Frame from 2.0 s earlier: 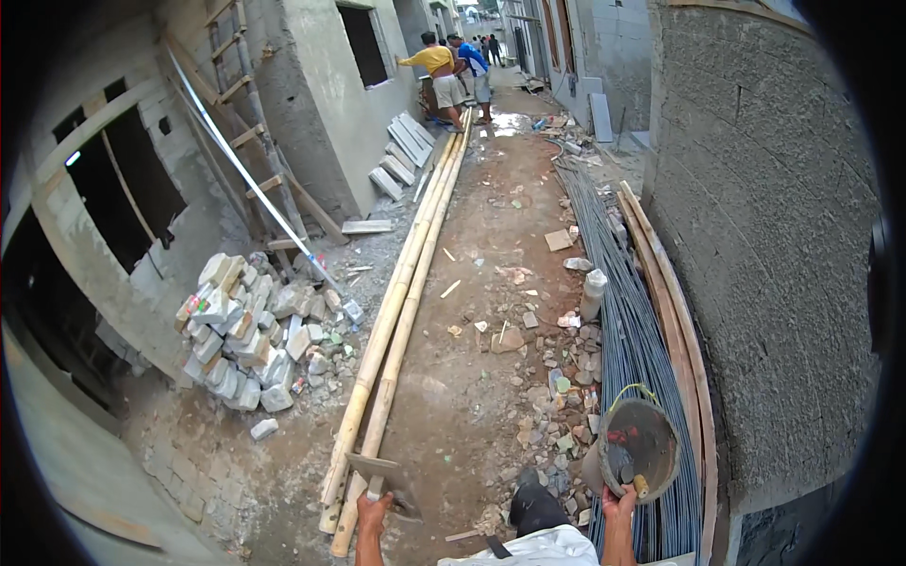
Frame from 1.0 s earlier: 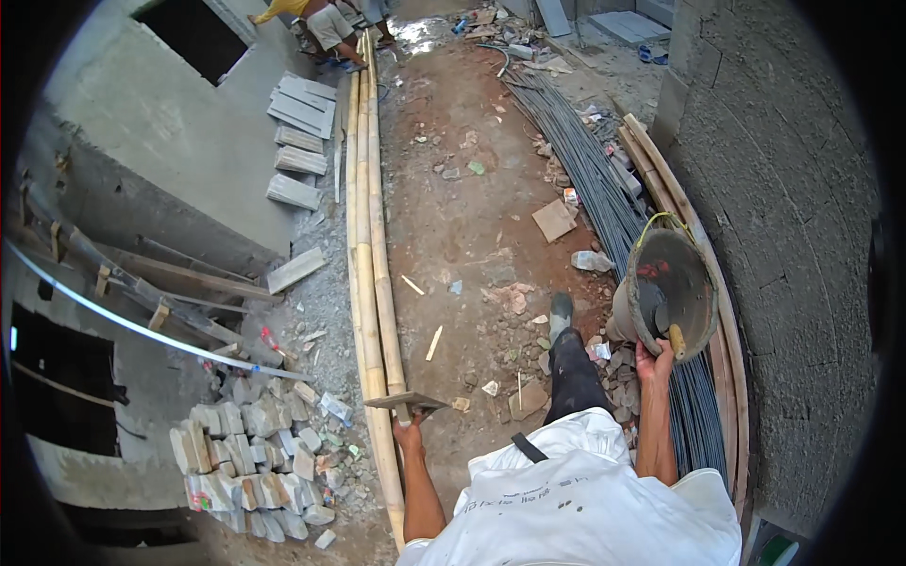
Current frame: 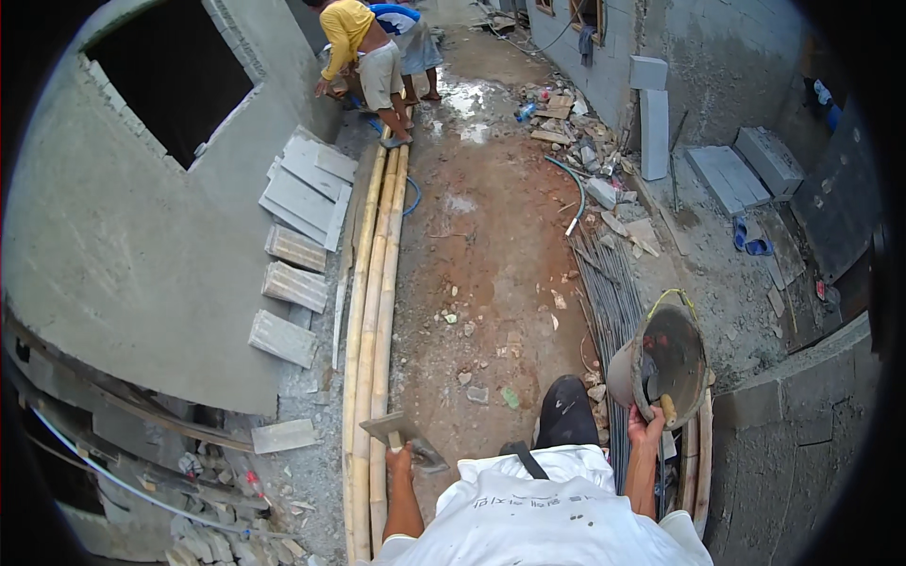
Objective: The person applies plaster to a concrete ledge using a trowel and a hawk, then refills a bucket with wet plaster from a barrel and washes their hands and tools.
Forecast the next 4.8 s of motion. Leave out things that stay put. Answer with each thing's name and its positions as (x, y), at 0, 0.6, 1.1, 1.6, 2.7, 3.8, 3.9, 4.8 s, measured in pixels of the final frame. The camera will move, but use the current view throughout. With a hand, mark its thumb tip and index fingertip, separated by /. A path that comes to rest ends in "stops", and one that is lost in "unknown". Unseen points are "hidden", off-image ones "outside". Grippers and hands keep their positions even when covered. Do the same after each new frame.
orange plastic bucket with yellow handle: (662, 365) (612, 200) (561, 115) (529, 89) (460, 82) (383, 99) (382, 100) (406, 87)
rectangular wooden plastering hawk: (402, 440) (411, 300) (401, 221) (408, 173) (402, 123) (371, 129) (369, 132) (375, 143)
pointed trowel with wooden handle: (660, 395) (620, 221) (568, 125) (536, 95) (473, 77) (394, 94) (395, 94) (416, 83)
left hand: (409, 439)/(398, 435) (416, 296)/(409, 300) (408, 217)/(400, 224) (410, 169)/(401, 175) (406, 121)/(405, 125) (373, 124)/(371, 134) (371, 127)/(369, 136) (376, 139)/(371, 149)
right hand: (651, 401)/(650, 396) (616, 223)/(616, 225) (566, 127)/(564, 130) (532, 95)/(530, 98) (478, 77)/(479, 79) (396, 93)/(398, 96) (398, 93)/(399, 96) (419, 82)/(421, 85)

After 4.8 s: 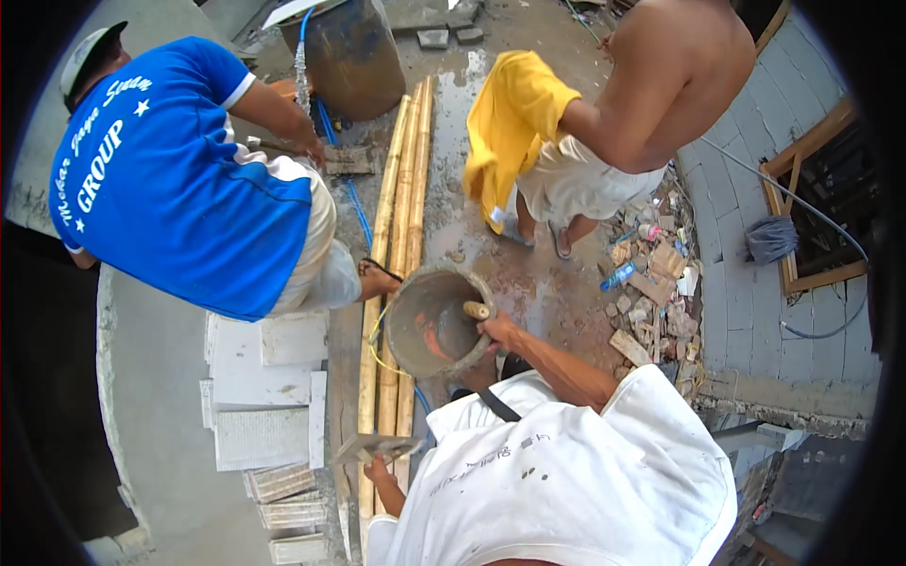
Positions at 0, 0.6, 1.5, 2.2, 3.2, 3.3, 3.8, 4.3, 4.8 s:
orange plastic bucket with yellow handle: (439, 321) (461, 252) (469, 177) (477, 150) (418, 160) (406, 156) (394, 142) (378, 125) (373, 113)
rectangular wooden plastering hawk: (377, 449) (411, 415) (443, 307) hidden (500, 275) (499, 275) (504, 241) (395, 119) (397, 142)
pointed trowel with wooden handle: (467, 311) (488, 246) (494, 183) (495, 160) (442, 159) (431, 153) (417, 143) (401, 130) (390, 120)
left hand: (380, 453)/(371, 458) (421, 413)/(411, 418) (453, 301)/(442, 310) (473, 218)/(463, 232) (503, 255)/(503, 267) (504, 255)/(503, 266) (498, 229)/(500, 239) (265, 171)/(263, 176) (406, 128)/(397, 134)
right hand: (477, 326)/(477, 316) (504, 249)/(503, 243) (506, 161)/(503, 161) (512, 128)/(508, 130) (440, 137)/(441, 140) (427, 131)/(429, 135) (406, 122)/(407, 127) (386, 115)/(388, 118) (415, 103)/(418, 111)

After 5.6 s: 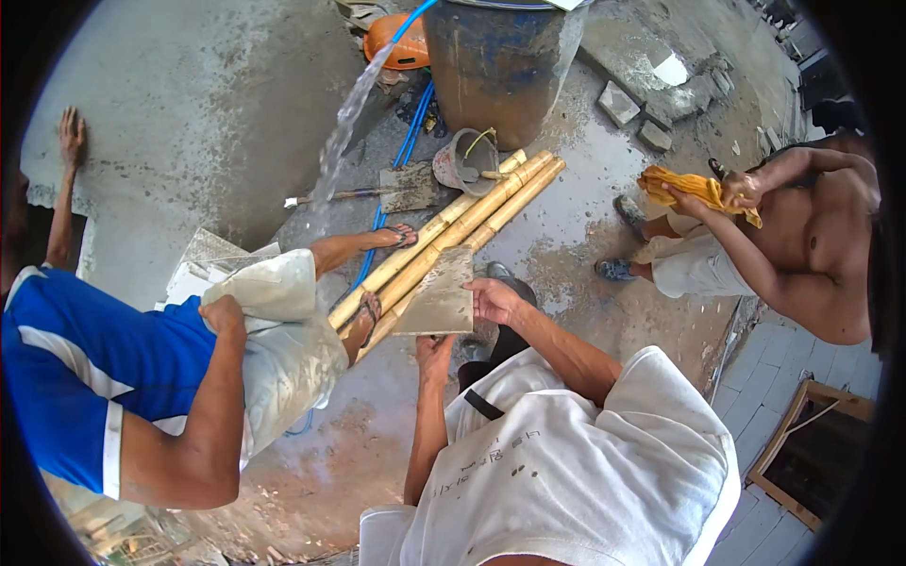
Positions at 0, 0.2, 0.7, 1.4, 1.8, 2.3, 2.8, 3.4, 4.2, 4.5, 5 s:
orange plastic bucket with yellow handle: (467, 160) (467, 160) (467, 160) (467, 160) (467, 160) (467, 160) (467, 157) (464, 151) (479, 223) (457, 232) (433, 299)
rectangular wooden plastering hawk: (439, 297) (467, 251) (518, 123) outside outside outside stops
pointed trowel with wooden handle: (480, 174) (480, 174) (480, 174) (480, 174) (480, 174) (480, 174) (480, 174) (474, 163) (503, 214) (474, 211) (449, 274)
left hand: (453, 324)/(437, 307) (482, 278)/(468, 264) (530, 133)/(519, 133) outside outside outside/(546, 3) (476, 275)/(480, 280) (494, 219)/(478, 232) (483, 255)/(474, 261) (466, 262)/(460, 266) (449, 329)/(445, 334)
right hand: (463, 281)/(452, 283) (506, 232)/(488, 236) (581, 149)/(569, 156) (597, 176)/(594, 178) (597, 179)/(595, 181) (564, 160)/(563, 160) (489, 153)/(479, 136) (470, 144)/(471, 143) (533, 193)/(528, 191) (550, 181)/(540, 164) (604, 236)/(603, 223)

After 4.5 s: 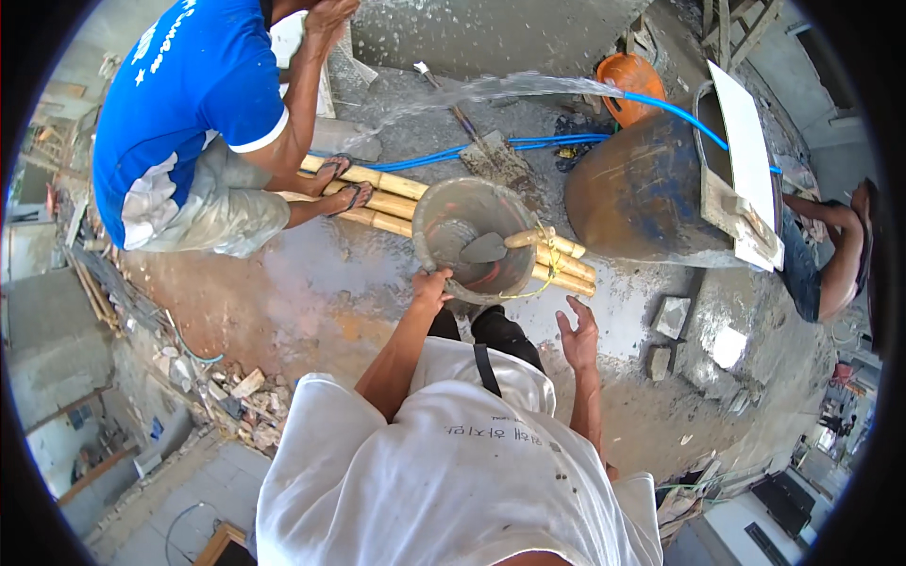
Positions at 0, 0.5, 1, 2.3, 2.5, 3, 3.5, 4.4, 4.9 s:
orange plastic bucket with yellow handle: (474, 241) (408, 257) (421, 265) (608, 168) (611, 170) (560, 194) (478, 285) (421, 341) (416, 336)
pointed trowel with wooden handle: (503, 245) (434, 252) (448, 254) (581, 214) (590, 218) (560, 236) (487, 287) (436, 309) (431, 303)
left hand: (450, 267)/(445, 263) (384, 285)/(379, 283) (398, 294)/(395, 292) (558, 212)/(554, 210) (575, 204)/(572, 204) (552, 227)/(521, 217) (465, 287)/(447, 283) (401, 336)/(391, 335) (394, 324)/(386, 324)
right hand: (560, 312)/(572, 294) (539, 376)/(550, 369) (531, 357)/(543, 350) (572, 261)/(570, 233) (576, 248)/(579, 227) (538, 264)/(539, 236) (601, 266)/(605, 259) (611, 324)/(614, 323) (607, 319)/(607, 319)

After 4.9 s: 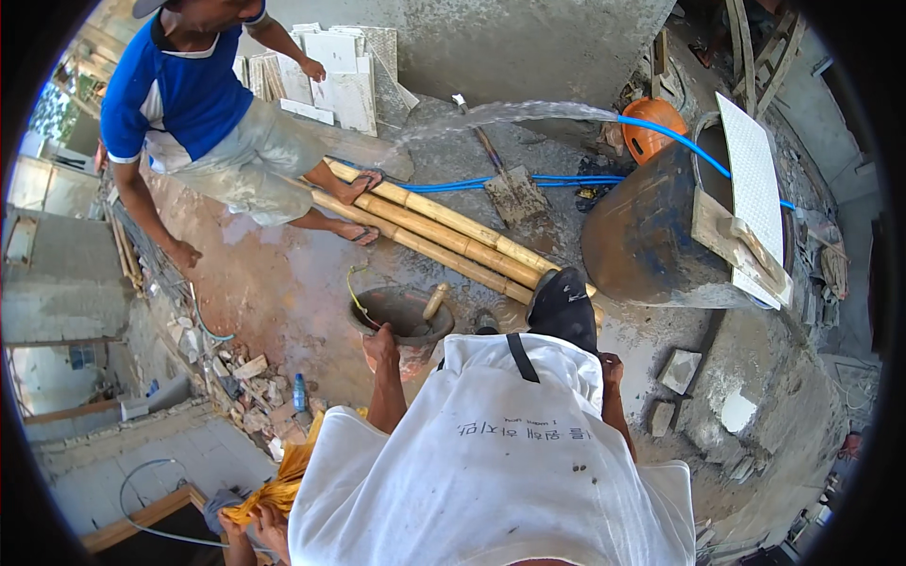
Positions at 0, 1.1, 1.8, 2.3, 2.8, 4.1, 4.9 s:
orange plastic bucket with yellow handle: (401, 327) (451, 130) (471, 145) (435, 158) (431, 160) (435, 147) (463, 159)
pointed trowel with wooden handle: (429, 311) (483, 137) (459, 163) (441, 184) hidden (461, 137) (493, 166)
left hand: (387, 319)/(380, 318) (467, 137)/(459, 135) (469, 158)/(465, 153) (445, 163)/(439, 160) (445, 168)/(437, 164) (456, 147)/(444, 152) (469, 169)/(455, 171)
right hand: (599, 349)/(600, 350) (472, 141)/(472, 141) (463, 155)/(469, 152) (446, 155)/(454, 156) (437, 151)/(442, 148) (477, 178)/(476, 181) (485, 214)/(491, 216)

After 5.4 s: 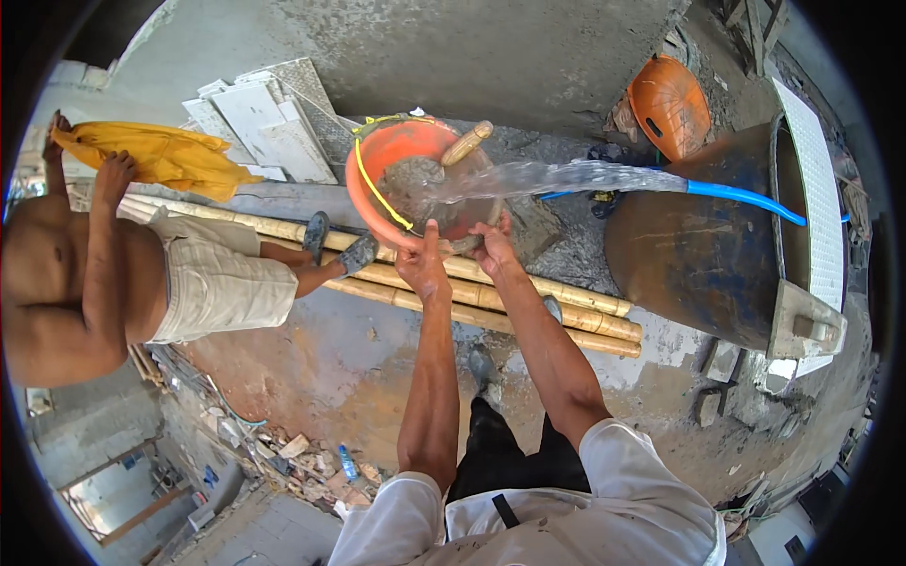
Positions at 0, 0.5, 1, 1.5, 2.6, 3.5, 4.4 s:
orange plastic bucket with yellow handle: (422, 184) (407, 160) (395, 228) (392, 222) (370, 209) (443, 174) (427, 173)
pointed trowel with wooden handle: (450, 158) (425, 129) (407, 190) (400, 186) (404, 233) (563, 290) (563, 290)
left hand: (432, 221)/(427, 235) (441, 165)/(440, 179) (428, 220)/(443, 225) (413, 211)/(423, 221) (357, 235)/(351, 243) (387, 175)/(390, 182) (416, 191)/(416, 198)
right hand: (470, 221)/(494, 202) (454, 158)/(448, 162) (463, 197)/(454, 208) (445, 180)/(437, 183) (420, 242)/(420, 234) (562, 335)/(571, 319) (552, 333)/(555, 321)

